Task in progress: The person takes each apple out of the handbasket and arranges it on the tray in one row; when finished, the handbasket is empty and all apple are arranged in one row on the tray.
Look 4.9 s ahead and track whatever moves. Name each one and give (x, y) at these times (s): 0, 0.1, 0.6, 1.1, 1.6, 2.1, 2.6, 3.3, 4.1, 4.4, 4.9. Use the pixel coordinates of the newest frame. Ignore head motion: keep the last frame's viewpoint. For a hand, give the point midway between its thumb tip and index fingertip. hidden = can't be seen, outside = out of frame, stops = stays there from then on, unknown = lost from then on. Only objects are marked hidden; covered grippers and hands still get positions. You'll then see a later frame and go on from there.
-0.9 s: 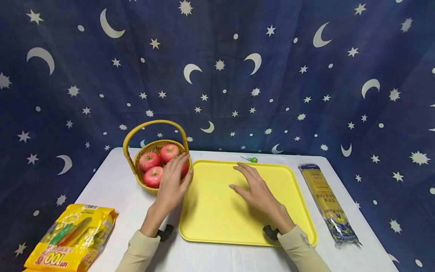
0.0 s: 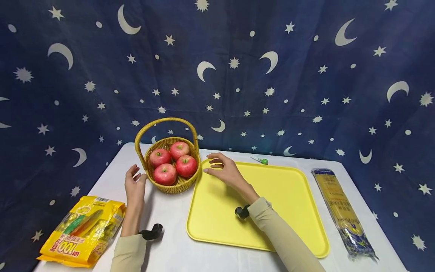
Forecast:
red apple: (186, 166) (186, 166) (185, 166) (183, 165) (182, 164) (186, 163) (208, 165) (216, 176) stops
left hand: (139, 171) (141, 171) (143, 166) (145, 166) stops
right hand: (207, 164) (202, 164) (185, 164) (182, 166) (182, 164) (184, 162) (206, 166) (214, 176) (201, 167) (188, 166) (171, 170)

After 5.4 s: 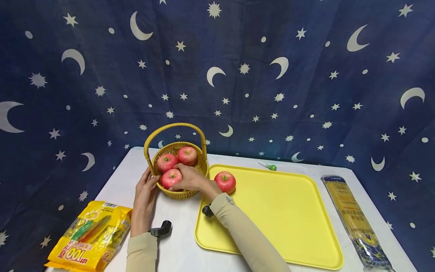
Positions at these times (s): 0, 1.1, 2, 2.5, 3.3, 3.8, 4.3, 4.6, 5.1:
red apple: (173, 179) (188, 178) (223, 181) (246, 177) (254, 186) stops
right hand: (172, 179) (186, 176) (222, 180) (247, 176) (255, 184) (255, 185) (258, 181) (258, 174) (233, 173)

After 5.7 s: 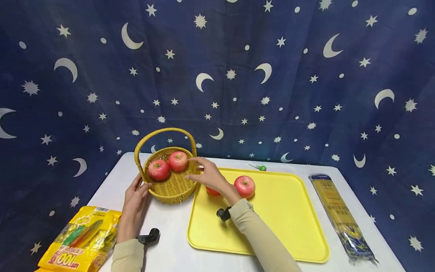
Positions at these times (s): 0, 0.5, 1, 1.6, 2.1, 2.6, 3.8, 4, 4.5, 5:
red apple: (179, 161) (177, 161) (175, 162) (176, 167) (177, 176) (176, 175) (239, 180) (254, 177) (273, 180) (270, 187)
right hand: (187, 169) (172, 164) (170, 163) (172, 168) (174, 176) (175, 173) (240, 178) (255, 175) (275, 178) (273, 186)

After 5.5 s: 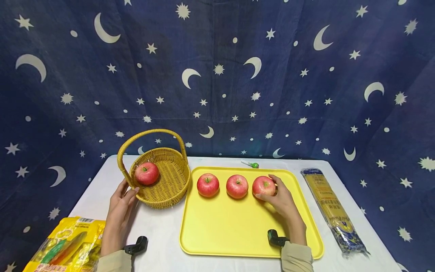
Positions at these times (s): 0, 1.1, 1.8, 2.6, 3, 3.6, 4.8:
red apple: (147, 173) (147, 173) (147, 173) (146, 173) (146, 175) (149, 181) (189, 177)
right hand: (266, 185) (217, 166) (166, 176) (146, 171) (147, 175) (145, 182) (187, 176)

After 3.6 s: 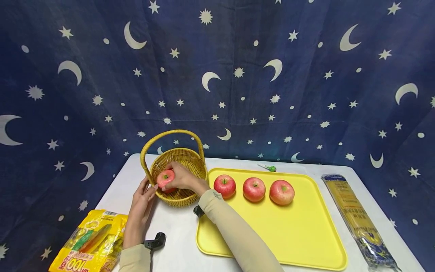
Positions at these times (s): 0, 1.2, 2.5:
red apple: (167, 180) (207, 177) (280, 179)
right hand: (165, 181) (205, 177) (281, 177)

